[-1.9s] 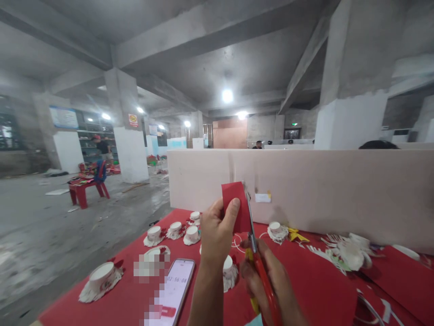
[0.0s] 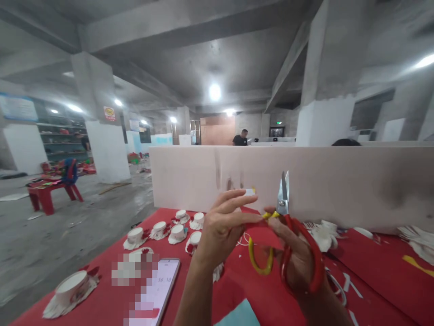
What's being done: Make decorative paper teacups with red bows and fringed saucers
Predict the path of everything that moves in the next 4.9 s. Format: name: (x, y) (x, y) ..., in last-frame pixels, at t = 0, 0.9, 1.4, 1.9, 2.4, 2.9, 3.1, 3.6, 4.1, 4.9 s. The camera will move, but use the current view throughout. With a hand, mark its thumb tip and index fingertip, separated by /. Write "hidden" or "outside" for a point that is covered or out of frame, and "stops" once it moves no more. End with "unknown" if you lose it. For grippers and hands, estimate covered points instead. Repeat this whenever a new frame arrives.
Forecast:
small red paper rectangle: (261, 233) (236, 271) outside outside outside (226, 293) (215, 286) (240, 325) outside outside
scissors with red and yellow handles: (285, 228) (332, 303) outside outside stops
large red paper sheet: (271, 292) (271, 292) (271, 292) (272, 281) (262, 271) (384, 263) (385, 259) stops
light blue paper rectangle: (239, 316) (239, 316) (239, 316) (239, 316) (239, 316) (239, 316) (239, 316) (277, 306) (287, 293) (287, 293)
left hand: (247, 216)/(266, 220) (243, 256)/(239, 257) outside outside outside (225, 292)/(222, 297) (221, 279)/(219, 278) (244, 322)/outside outside outside
right hand: (273, 216)/(268, 210) (332, 312)/(324, 289) outside (305, 289)/(311, 296) (288, 243)/(296, 252) (371, 215)/(373, 217) (281, 287)/(283, 273) (274, 325)/(262, 294) outside outside

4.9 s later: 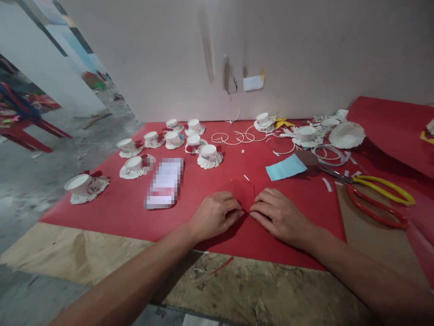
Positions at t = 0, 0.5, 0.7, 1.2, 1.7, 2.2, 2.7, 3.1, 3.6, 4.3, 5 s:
small red paper rectangle: (243, 197) (245, 194) (245, 194) (244, 194) (244, 194) (246, 194) (244, 195) (244, 198) (250, 212) (245, 199) (248, 199)
right hand: (253, 212)/(251, 215) (252, 209)/(252, 213) (252, 209)/(254, 213) (253, 209)/(254, 212) (253, 207)/(255, 210) (252, 211)/(250, 211) (253, 211)/(251, 212) (254, 212)/(250, 210) (261, 215)/(260, 219) (253, 209)/(252, 209) (256, 211)/(254, 212)

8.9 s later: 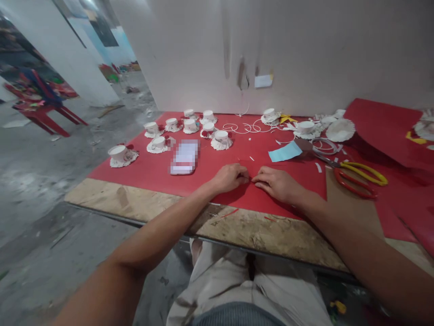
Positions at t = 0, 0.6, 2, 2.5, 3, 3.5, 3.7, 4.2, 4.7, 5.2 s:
left hand: (246, 179)/(248, 180) (248, 181)/(250, 180) (245, 179)/(249, 181) (246, 179)/(249, 182) (248, 182)/(248, 183) (248, 188)/(244, 190) (249, 182)/(250, 184) (250, 184)/(249, 183) (250, 185)/(250, 181) (249, 174)/(250, 170)
right hand: (256, 183)/(253, 184) (257, 182)/(255, 182) (256, 177)/(254, 181) (256, 181)/(255, 182) (258, 183)/(258, 187) (257, 182)/(256, 183) (257, 183)/(256, 184) (258, 183)/(257, 184) (259, 185)/(259, 186) (263, 174)/(257, 174)

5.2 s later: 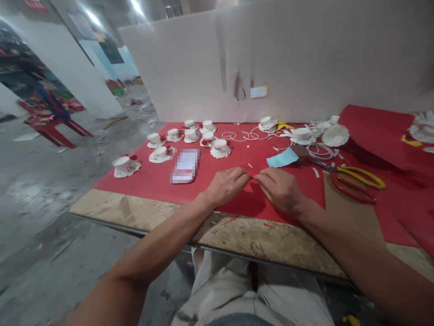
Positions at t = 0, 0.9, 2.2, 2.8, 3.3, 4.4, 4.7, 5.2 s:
left hand: (247, 181)/(248, 178) (247, 190)/(248, 190) (247, 185)/(248, 187) (252, 186)/(253, 189) (249, 189)/(252, 191) (249, 192)/(249, 192) (250, 195)/(248, 195) (252, 194)/(251, 195)
right hand: (260, 181)/(255, 181) (255, 190)/(255, 191) (256, 190)/(255, 192) (259, 188)/(258, 192) (259, 190)/(259, 194) (259, 192)/(258, 194) (259, 194)/(260, 198) (260, 193)/(258, 194)

